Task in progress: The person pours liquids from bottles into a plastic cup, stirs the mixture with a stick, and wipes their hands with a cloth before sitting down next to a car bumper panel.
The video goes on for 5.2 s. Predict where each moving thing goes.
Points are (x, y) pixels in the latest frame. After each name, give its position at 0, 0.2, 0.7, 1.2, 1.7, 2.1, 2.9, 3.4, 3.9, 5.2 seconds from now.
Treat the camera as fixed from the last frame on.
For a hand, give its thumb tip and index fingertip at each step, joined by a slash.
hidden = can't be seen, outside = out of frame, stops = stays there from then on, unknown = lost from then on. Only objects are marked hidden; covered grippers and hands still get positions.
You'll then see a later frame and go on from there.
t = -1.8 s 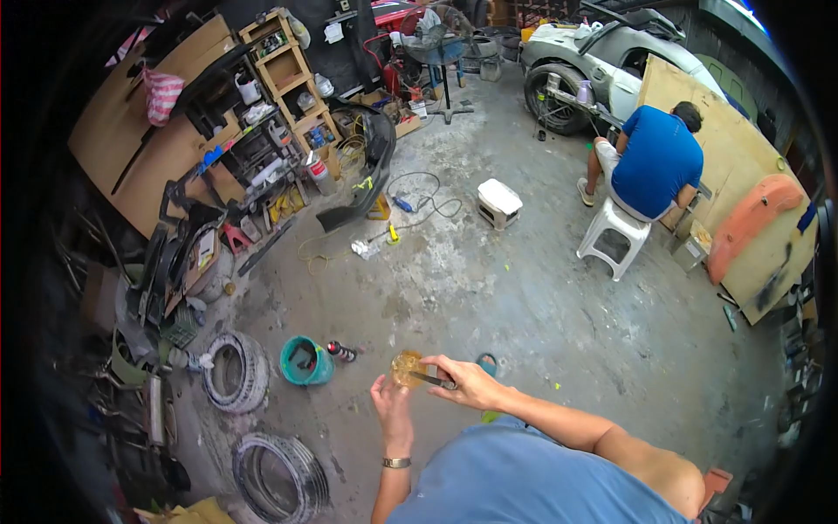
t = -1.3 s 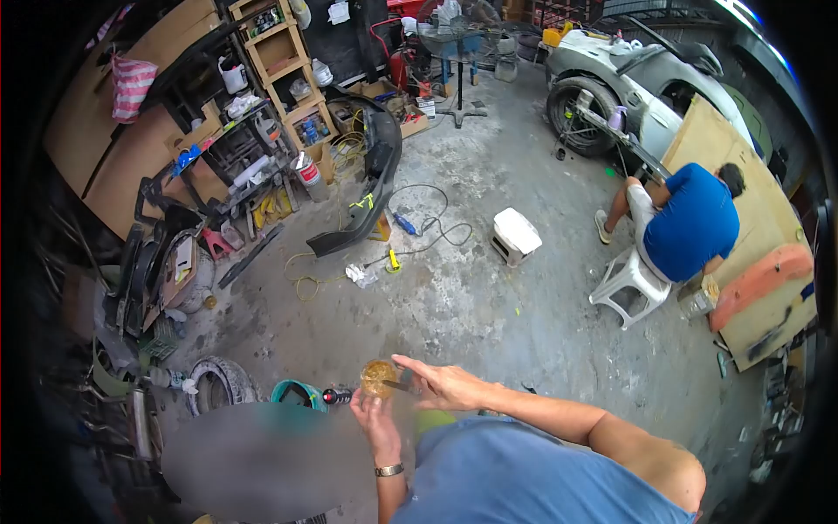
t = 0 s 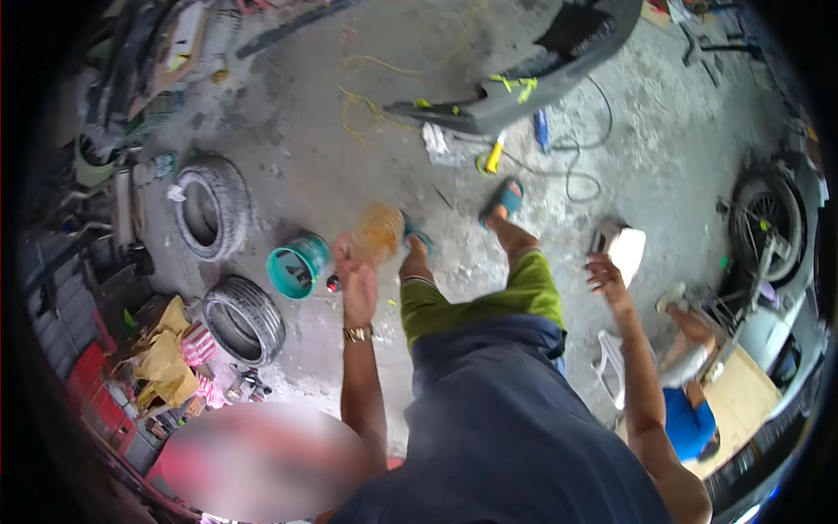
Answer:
clear plastic cup of amber resin: (378, 229) (367, 213) (413, 208) (457, 186) (465, 169) (477, 160) (510, 153) stops
yellow utility knife: (495, 155) (495, 155) (495, 155) (495, 155) (495, 152) (524, 140) (528, 178) (525, 191) (518, 181) (519, 185)
white cloth: (435, 139) (435, 139) (435, 139) (435, 139) (435, 139) (435, 139) (435, 139) (435, 139) (435, 139) (373, 156)
neon green tape roll: (487, 165) (487, 165) (487, 165) (487, 165) (487, 165) (506, 136) stops
left hand: (365, 264)/(351, 231) (344, 238)/(336, 209) (400, 214)/(396, 195) (450, 184)/(449, 174) (459, 169)/(459, 160) (472, 161)/(472, 151) (507, 152)/(506, 142) (505, 150)/(501, 136) (409, 164)/(407, 153) (376, 157)/(380, 154)
right hand: (594, 266)/(589, 252) (637, 312)/(636, 308) (509, 215)/(509, 211) (494, 163)/(504, 167) (495, 159)/(499, 165) (515, 141)/(512, 149) (518, 176)/(516, 176) (513, 190)/(513, 191) (512, 189)/(518, 184) (382, 155)/(381, 155)

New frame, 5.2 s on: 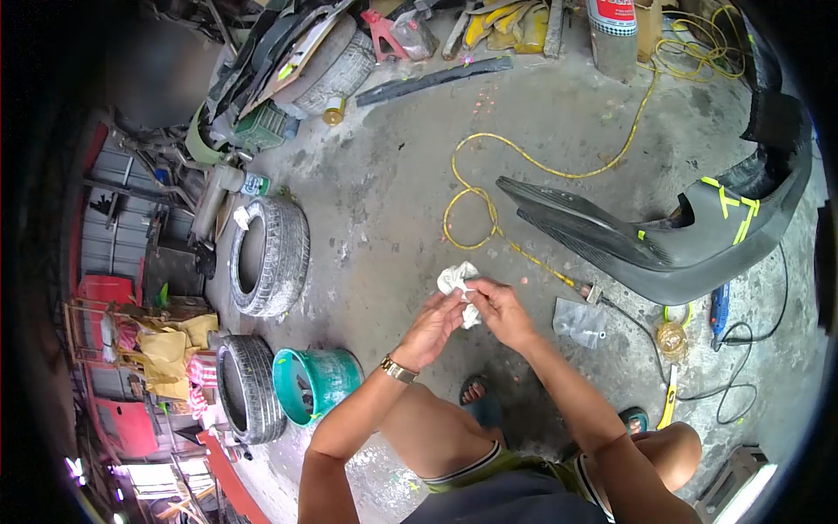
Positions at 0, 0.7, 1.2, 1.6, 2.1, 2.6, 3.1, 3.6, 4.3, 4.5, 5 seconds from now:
white cloth: (460, 287) (477, 263) (490, 305) (495, 292) (476, 300) (472, 291) (500, 310) (512, 329) (507, 352) (518, 385) outside
small clear plastic bag: (580, 322) (580, 322) (580, 322) (580, 322) (580, 322) (580, 322) (580, 322) (578, 322) (593, 336) (609, 369) hidden
left hand: (457, 290)/(469, 287) (422, 274)/(438, 252) (466, 270)/(469, 260) (485, 282)/(492, 278) (475, 274)/(478, 275) (475, 269)/(474, 276) (507, 292)/(508, 281) (514, 318)/(520, 309) (503, 344)/(509, 335) (507, 376)/(516, 360) unknown
right hand: (470, 290)/(468, 289) (484, 269)/(481, 265) (485, 276)/(482, 278) (499, 276)/(502, 264) (494, 280)/(499, 279) (483, 303)/(488, 289) (559, 304)/(557, 307) (587, 330)/(595, 331) (602, 332)/(609, 337) (614, 382)/(619, 376) unknown

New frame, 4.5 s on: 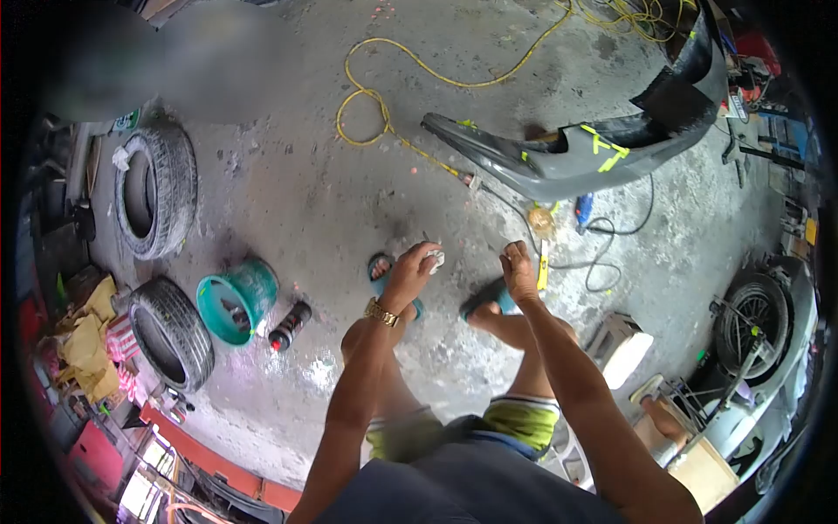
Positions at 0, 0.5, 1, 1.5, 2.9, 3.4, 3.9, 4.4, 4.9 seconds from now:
white cloth: (433, 259) (374, 457) outside outside (226, 511) (210, 498) (170, 473) hidden hidden
small clear plastic bag: (499, 245) outside outside hidden (164, 482) (154, 475) (147, 463) (112, 454) (93, 440)
left hand: (433, 255)/(438, 243) outside/(375, 520) outside/(334, 521) (274, 523)/(273, 519) (224, 509)/(225, 507) (207, 496)/(208, 494) (171, 475)/(170, 473) (160, 462)/(162, 461) (148, 453)/(149, 452)
right hand: (504, 255)/(508, 251) (504, 488)/(502, 493) outside (270, 501)/(274, 504) (164, 464)/(164, 462) (155, 463)/(155, 463) (150, 453)/(151, 454) (112, 440)/(112, 438) (89, 426)/(89, 425)

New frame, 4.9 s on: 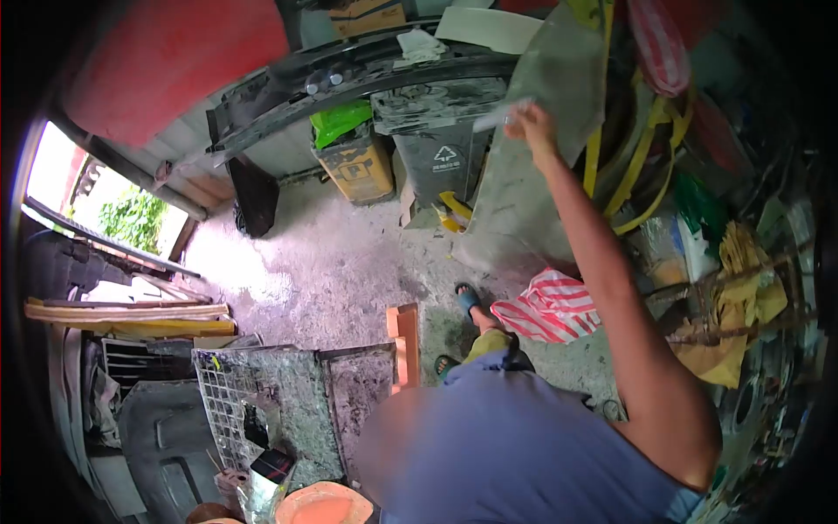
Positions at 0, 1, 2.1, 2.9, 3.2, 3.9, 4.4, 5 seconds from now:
white cloth: hidden hidden (585, 498) outside outside outside outside hidden
left hand: (406, 440)/(400, 434) (472, 430)/(471, 434) (583, 502)/(587, 496) outside outside outside outside unknown
right hand: (514, 107)/(513, 107) (441, 299)/(440, 302) outside outside outside outside unknown

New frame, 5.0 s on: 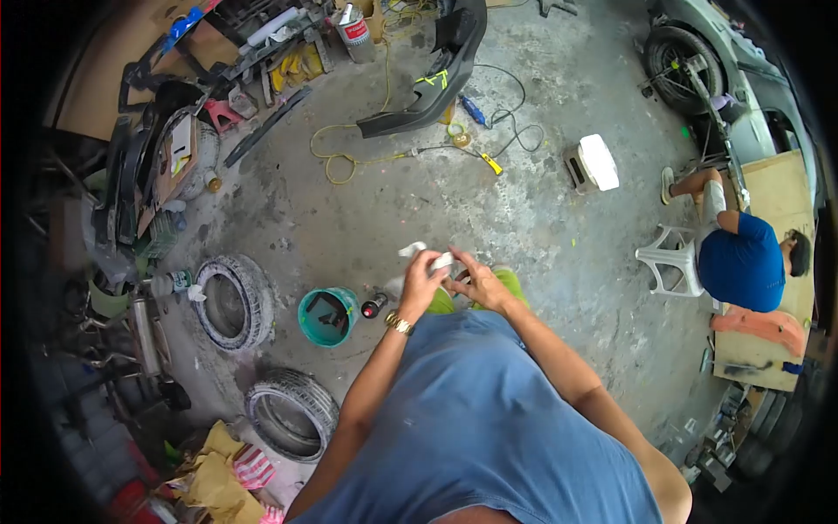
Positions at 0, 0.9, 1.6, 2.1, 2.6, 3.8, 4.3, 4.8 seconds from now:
white cloth: (429, 257) hidden (380, 169) (400, 159) (422, 150) hidden hidden hidden
left hand: (445, 266)/(440, 254) (407, 147)/(404, 149) (374, 165)/(375, 165) (370, 149)/(370, 148) (416, 146)/(418, 145) (398, 145)/(391, 150) (386, 164)/(378, 166) (362, 162)/(355, 172)
right hand: (453, 281)/(452, 250) (432, 146)/(435, 145) (422, 186)/(422, 187) (426, 193)/(424, 192) (423, 195)/(421, 192) (417, 178)/(419, 179) (414, 174)/(417, 174) (400, 174)/(402, 176)

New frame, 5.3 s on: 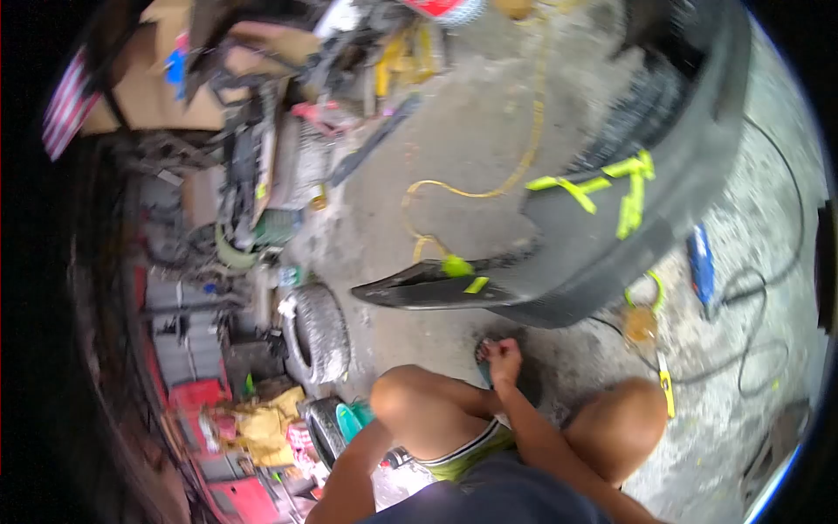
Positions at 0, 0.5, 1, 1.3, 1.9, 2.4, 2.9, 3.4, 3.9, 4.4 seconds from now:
thin dark stirring stick: hidden hidden hidden hidden (657, 372) (630, 367) (635, 365) (661, 361) (684, 371) hidden
left hand: (436, 384)/(441, 383) (459, 388)/(464, 387) (457, 373)/(462, 370) (459, 350)/(464, 347) (426, 367)/(435, 361) (407, 401)/(431, 372) (478, 417)/(500, 394) (475, 406)/(492, 387) (483, 405)/(500, 381) (486, 409)/(495, 392)
right hand: (491, 340)/(494, 344) (486, 336)/(490, 341) (501, 335)/(506, 339) (543, 397)/(550, 389) (659, 390)/(656, 392) (628, 386)/(628, 384) (636, 382)/(638, 383) (667, 390)/(672, 377) (708, 404)/(708, 396) (528, 363)/(543, 363)

